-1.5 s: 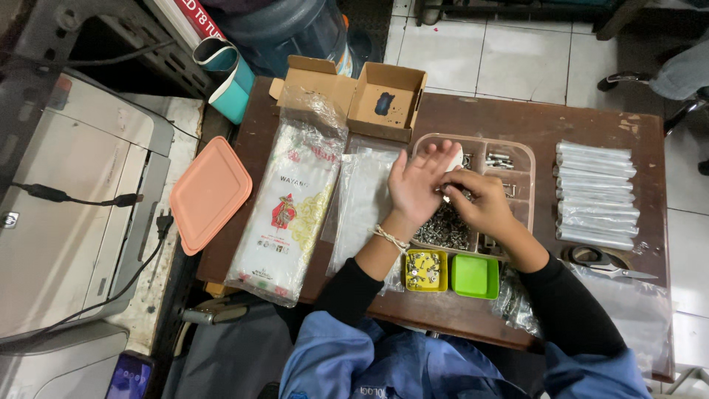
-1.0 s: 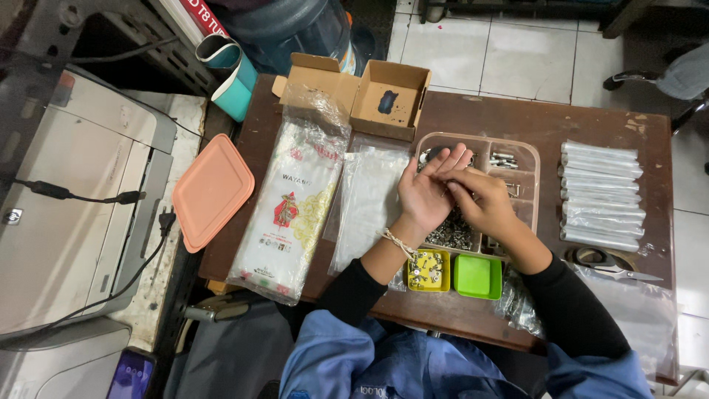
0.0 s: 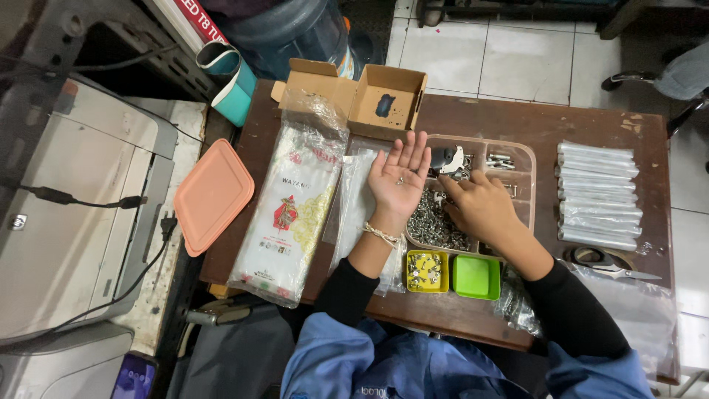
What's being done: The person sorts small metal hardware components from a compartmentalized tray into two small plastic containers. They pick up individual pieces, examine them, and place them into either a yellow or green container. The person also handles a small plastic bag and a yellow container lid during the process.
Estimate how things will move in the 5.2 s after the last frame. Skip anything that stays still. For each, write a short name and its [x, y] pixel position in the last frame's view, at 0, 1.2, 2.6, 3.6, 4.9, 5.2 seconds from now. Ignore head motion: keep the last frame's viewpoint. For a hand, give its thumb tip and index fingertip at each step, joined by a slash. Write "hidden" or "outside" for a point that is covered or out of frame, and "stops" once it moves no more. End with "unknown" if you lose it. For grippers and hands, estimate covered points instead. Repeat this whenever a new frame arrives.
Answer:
left hand: [384, 150]/[399, 143] [429, 171]/[456, 168] [453, 263]/[470, 275] [409, 170]/[425, 174] [418, 185]/[447, 171] [418, 183]/[446, 172]
right hand: [451, 209]/[445, 180] [456, 194]/[451, 194] [488, 177]/[487, 180] [465, 181]/[459, 177] [438, 212]/[427, 207] [447, 203]/[437, 196]

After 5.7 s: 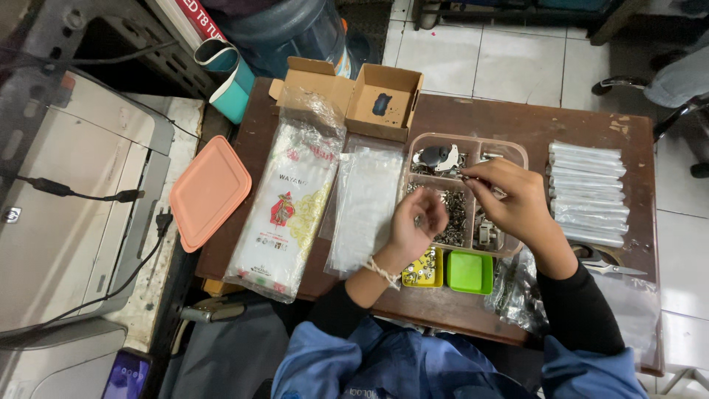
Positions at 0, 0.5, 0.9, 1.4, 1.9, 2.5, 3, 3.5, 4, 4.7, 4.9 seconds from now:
third bunch of small metal fasteners: hidden hidden hidden hidden [420, 203] [417, 198] [428, 210] [426, 210] [427, 211] [477, 277] [477, 277]
left hand: [415, 191]/[438, 200] [431, 260]/[468, 250] [433, 253]/[451, 254] [458, 188]/[501, 190] [409, 166]/[443, 154] [401, 164]/[436, 149] [419, 175]/[450, 165] [418, 179]/[443, 166] [420, 179]/[446, 170] [465, 209]/[503, 207] [446, 184]/[488, 184]
right hand: [466, 180]/[462, 176] [483, 181]/[479, 175] [486, 182]/[483, 180] [478, 232]/[473, 223] [489, 192]/[483, 179] [457, 201]/[450, 199] [447, 199]/[441, 198] [441, 198]/[440, 202] [451, 197]/[445, 199] [519, 216]/[503, 202] [478, 222]/[466, 218]

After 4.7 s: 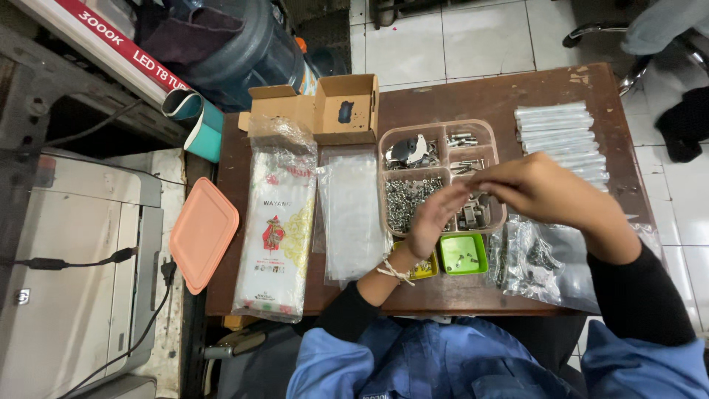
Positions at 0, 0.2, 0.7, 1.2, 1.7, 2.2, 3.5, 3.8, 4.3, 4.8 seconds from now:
fourth bunch of small metal fasteners: hidden hidden hidden [425, 207] [426, 209] [465, 251] hidden hidden hidden hidden
fifth bunch of small metal fasteners: hidden hidden hidden hidden hidden hidden hidden [422, 195] [407, 198] [408, 200]
left hand: [432, 198]/[470, 187] [416, 176]/[456, 167] [418, 180]/[422, 194] [412, 178]/[420, 192] [411, 175]/[443, 170] [425, 204]/[491, 199] [339, 170]/[364, 152] [359, 170]/[382, 155] [386, 173]/[411, 161] [386, 173]/[413, 162]
right hand: [483, 193]/[466, 183] [448, 207]/[437, 206] [426, 200]/[423, 203] [422, 198]/[421, 203] [448, 174]/[426, 161] [485, 169]/[463, 157] [435, 207]/[433, 208] [429, 197]/[425, 197] [409, 197]/[410, 196] [406, 197]/[402, 195]

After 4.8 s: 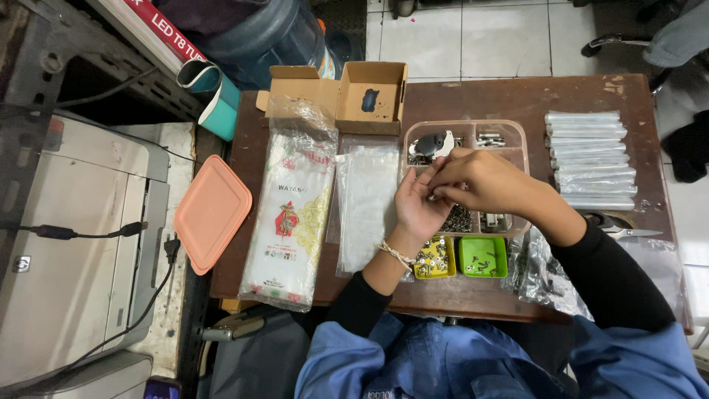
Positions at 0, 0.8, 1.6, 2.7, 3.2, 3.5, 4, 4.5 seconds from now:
left hand: [411, 167]/[441, 158] [399, 167]/[426, 151] [472, 218]/[517, 210] [386, 172]/[423, 161] [385, 171]/[421, 161] stops
right hand: [438, 195]/[433, 192] [454, 196]/[454, 191] [526, 181]/[528, 178] [482, 212]/[495, 204] [499, 204]/[498, 206] [460, 194]/[460, 185] [493, 206]/[498, 208] [484, 211]/[490, 207]

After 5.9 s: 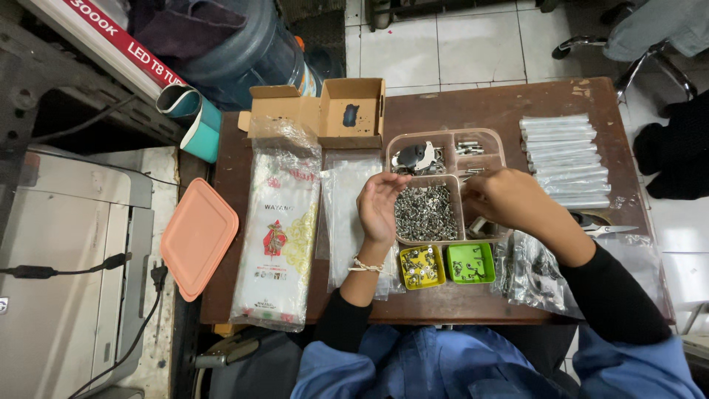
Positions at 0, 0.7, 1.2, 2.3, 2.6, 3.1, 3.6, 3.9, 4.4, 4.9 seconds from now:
left hand: [369, 182]/[395, 176] [382, 181]/[402, 177] [382, 190]/[401, 187] [382, 190]/[402, 187] [384, 189]/[402, 186] [383, 189]/[401, 185] [363, 184]/[381, 181] [352, 182]/[367, 176] [359, 178]/[372, 170] [389, 181]/[419, 168]
right hand: [474, 203]/[473, 194] [486, 191]/[487, 185] [488, 207]/[489, 209] [480, 210]/[479, 212] [480, 210]/[482, 214] [483, 214]/[484, 216] [452, 207]/[453, 195] [437, 219]/[425, 213] [437, 212]/[426, 214] [413, 206]/[405, 204]

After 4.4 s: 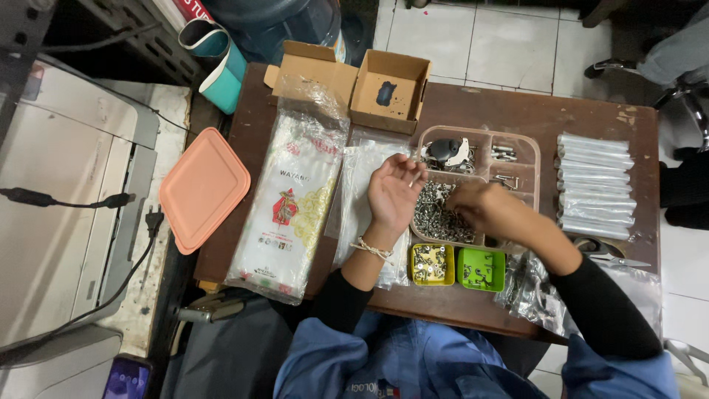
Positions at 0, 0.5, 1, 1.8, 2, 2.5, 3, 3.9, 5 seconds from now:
sixth bunch of small metal fasteners: hidden hidden [428, 208] [423, 208] [438, 224] hidden hidden hidden hidden
left hand: [387, 164]/[402, 158] [418, 172]/[452, 165] [417, 174]/[446, 168] [416, 174]/[444, 160] [431, 188]/[461, 205] [507, 258]/[545, 246] [445, 188]/[482, 189] [408, 162]/[437, 149] [406, 168]/[443, 154]
right hand: [462, 214]/[450, 214] [446, 204]/[438, 202] [455, 197]/[442, 175] [453, 223]/[464, 213] [490, 205]/[490, 194] [604, 210]/[598, 214] [522, 202]/[524, 201] [452, 218]/[450, 219] [472, 198]/[465, 189]

